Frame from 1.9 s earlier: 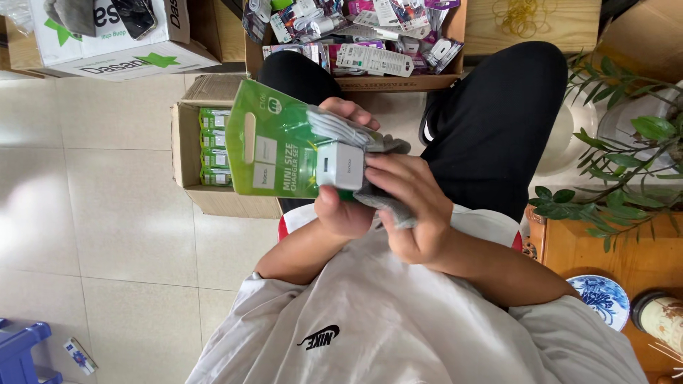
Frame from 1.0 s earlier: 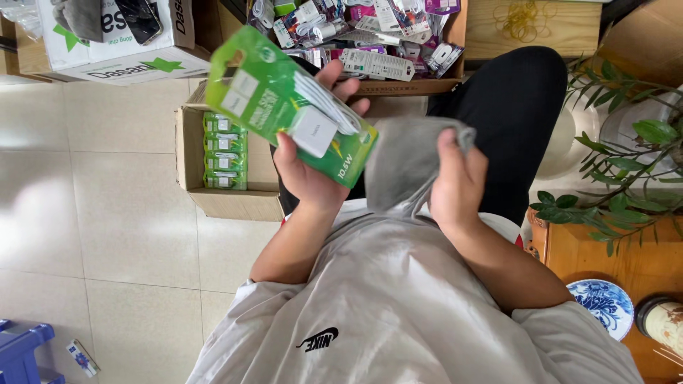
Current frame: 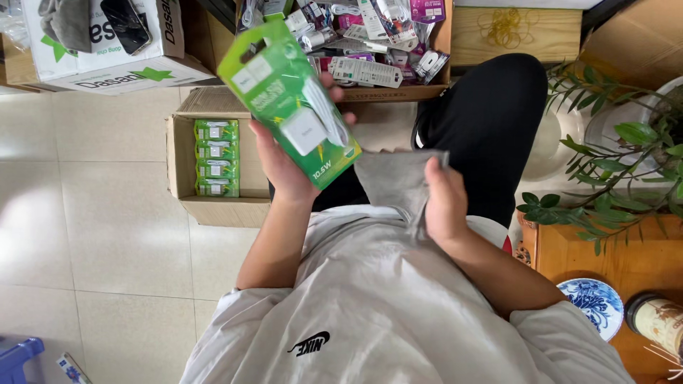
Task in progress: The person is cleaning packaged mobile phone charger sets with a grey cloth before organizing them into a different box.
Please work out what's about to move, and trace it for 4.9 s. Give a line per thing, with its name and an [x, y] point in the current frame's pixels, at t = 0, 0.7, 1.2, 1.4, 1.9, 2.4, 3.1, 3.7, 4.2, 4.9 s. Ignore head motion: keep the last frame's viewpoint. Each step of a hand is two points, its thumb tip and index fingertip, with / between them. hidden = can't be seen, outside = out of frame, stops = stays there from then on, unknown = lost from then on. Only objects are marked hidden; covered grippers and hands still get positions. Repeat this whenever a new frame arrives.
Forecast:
green charger set package: [289, 105] [363, 154] [371, 165] [374, 166] [372, 166] [368, 196] [372, 222] [352, 192] [366, 211] [357, 174]
grey cleaning cloth: [398, 187] [394, 138] [401, 152] [405, 148] [426, 158] [385, 129] [390, 171] [434, 163] [388, 132] [434, 145]
left hand: [254, 125]/[306, 71] [338, 142]/[384, 143] [361, 155]/[390, 137] [364, 153]/[389, 129] [358, 155]/[385, 129] [350, 165]/[399, 184] [363, 188]/[405, 214] [316, 167]/[371, 141] [354, 171]/[396, 135] [344, 167]/[364, 115]
right hand: [426, 163]/[428, 191] [376, 192]/[360, 164] [383, 187]/[369, 169] [384, 182]/[387, 168] [430, 131]/[412, 137] [399, 198]/[358, 157] [421, 235]/[372, 184] [429, 202]/[408, 164] [395, 219]/[354, 167] [448, 167]/[425, 132]

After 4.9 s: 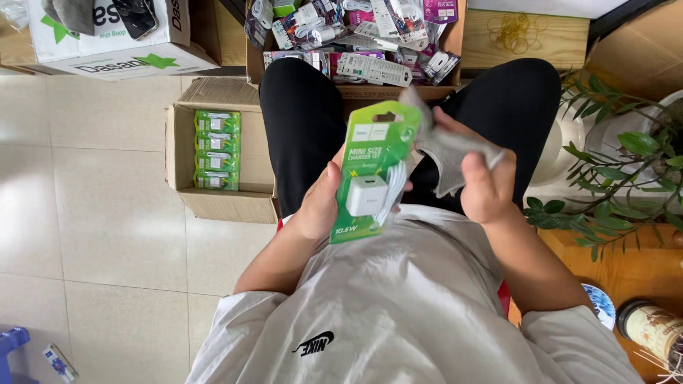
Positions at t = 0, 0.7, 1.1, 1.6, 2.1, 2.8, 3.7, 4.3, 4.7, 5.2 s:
green charger set package: [374, 173] [384, 105] [359, 127] [351, 122] [342, 121] [327, 133] [358, 146] [365, 126] [360, 124] [360, 145]
grey cleaning cloth: [448, 147] [379, 163] [384, 186] [389, 187] [434, 209] [374, 193] [409, 196] [382, 197] [369, 210] [400, 202]
left hand: [362, 165]/[382, 114] [396, 168]/[361, 112] [363, 168]/[332, 153] [365, 164]/[340, 184] [352, 151]/[327, 175] [367, 176]/[312, 198] [369, 189]/[341, 208] [376, 182]/[342, 179] [305, 177]/[338, 144] [377, 190]/[326, 203]
right hand: [463, 170]/[439, 134] [404, 246]/[360, 184] [398, 244]/[368, 192] [403, 252]/[367, 196] [431, 277]/[370, 230] [383, 245]/[353, 197] [420, 217]/[387, 188] [415, 263]/[363, 217] [370, 276]/[333, 227] [423, 238]/[381, 205]

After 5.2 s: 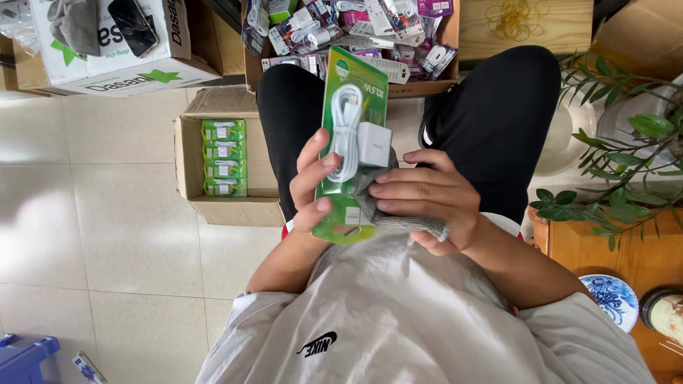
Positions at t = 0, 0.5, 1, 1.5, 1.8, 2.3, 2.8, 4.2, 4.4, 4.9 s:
green charger set package: [352, 145] [355, 161] [341, 158] [346, 179] [347, 189] [337, 170] [335, 97] [354, 105] [378, 97] [395, 175]
grey cleaning cloth: [393, 201] [417, 197] [458, 123] [420, 144] [421, 132] [431, 152] [373, 161] [357, 174] [370, 153] [408, 87]
left hand: [373, 189]/[321, 205] [384, 205]/[313, 193] [378, 200]/[288, 156] [378, 225]/[297, 188] [380, 230]/[302, 197] [354, 218]/[258, 125] [314, 119]/[353, 92] [323, 120]/[371, 112] [344, 139]/[384, 131] [372, 165]/[400, 165]
right hand: [417, 235]/[375, 204] [433, 225]/[403, 195] [484, 129]/[462, 144] [426, 171]/[406, 137] [415, 152]/[405, 118] [419, 118]/[408, 134] [364, 192]/[360, 170] [340, 229]/[321, 189] [348, 213]/[333, 162] [411, 105]/[400, 58]

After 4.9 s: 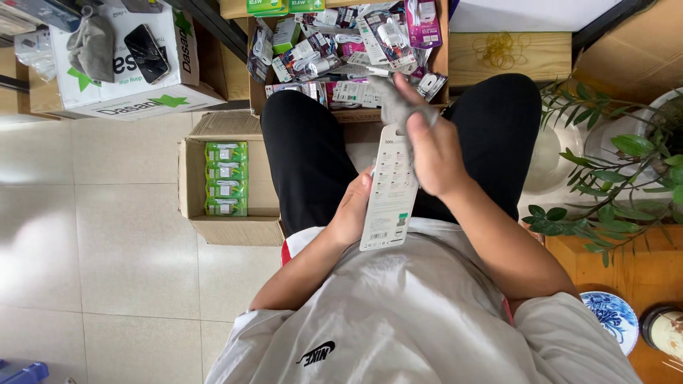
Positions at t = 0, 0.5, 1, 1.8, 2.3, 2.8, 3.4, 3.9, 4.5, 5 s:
green charger set package: [391, 188] [345, 128] [376, 195] [378, 158] [349, 91] [310, 98] [347, 103] [361, 151] [331, 114] [338, 149]
grey cleaning cloth: [399, 105] [375, 172] [375, 130] [413, 90] [354, 159] [362, 186] [362, 160] [412, 112] [382, 154] [423, 131]
left hand: [369, 178]/[395, 179] [318, 131]/[352, 130] [356, 162]/[381, 156] [353, 144]/[378, 127] [328, 110]/[355, 117] [277, 96]/[308, 86] [331, 126]/[358, 111] [331, 140]/[367, 118] [313, 104]/[306, 87] [302, 131]/[330, 89]
right hand: [403, 120]/[391, 79] [382, 241]/[353, 193] [358, 177]/[345, 131] [448, 138]/[417, 77] [332, 212]/[318, 164] [365, 226]/[342, 196] [344, 210]/[328, 170] [421, 69]/[423, 76] [391, 152]/[371, 131] [452, 120]/[424, 122]

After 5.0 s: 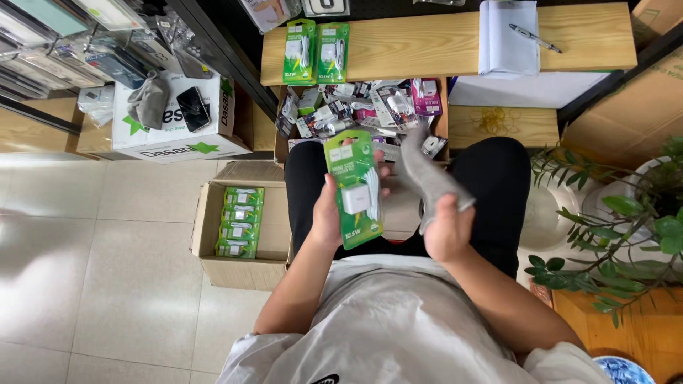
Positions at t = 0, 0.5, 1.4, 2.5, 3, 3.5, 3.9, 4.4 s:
green charger set package: [355, 189] [368, 214] [376, 263] [309, 203] [272, 211] [257, 242] [272, 243] [274, 248]
grey cleaning cloth: [429, 176] [384, 214] [373, 231] [356, 271] [367, 249] [417, 182] [414, 190] [431, 192]
left hand: [326, 171]/[351, 140] [348, 210]/[368, 177] [352, 237]/[378, 223] [268, 219]/[318, 171] [208, 212]/[252, 176] [244, 239]/[254, 233] [270, 233]/[255, 246] [270, 244]/[264, 250]
right hand: [453, 167]/[429, 170] [368, 252]/[363, 227] [396, 283]/[358, 244] [336, 337]/[314, 286] [389, 266]/[367, 239] [433, 154]/[425, 152] [422, 165]/[422, 172] [425, 185]/[429, 199]

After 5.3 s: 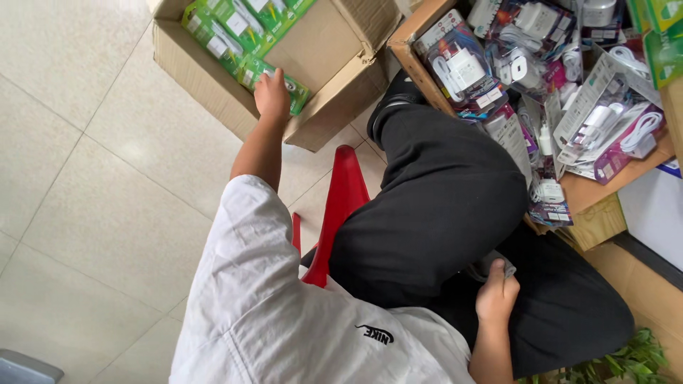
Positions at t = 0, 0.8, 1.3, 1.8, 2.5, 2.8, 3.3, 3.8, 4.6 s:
grey cleaning cloth: [493, 267] [497, 270] [482, 248] [475, 256] [463, 250] [472, 253] [659, 285] [610, 235] [639, 216]
green charger set package: [668, 55] [668, 55] [668, 55] [668, 55] [668, 55] [668, 55] [668, 55] [668, 55] outside
left hand: [273, 92]/[280, 83] [262, 93]/[269, 87] [320, 122]/[312, 108] [304, 125]/[281, 114] [308, 133]/[293, 116] [268, 77]/[250, 64] [436, 80]/[420, 79] [659, 45]/[614, 28] [664, 181]/[666, 170]
right hand: [501, 262]/[486, 272] [498, 262]/[486, 277] [502, 255]/[482, 254] [498, 266]/[475, 262] [488, 258]/[465, 255] [496, 262]/[472, 254] outside [675, 232]/[636, 227] outside/[680, 209]

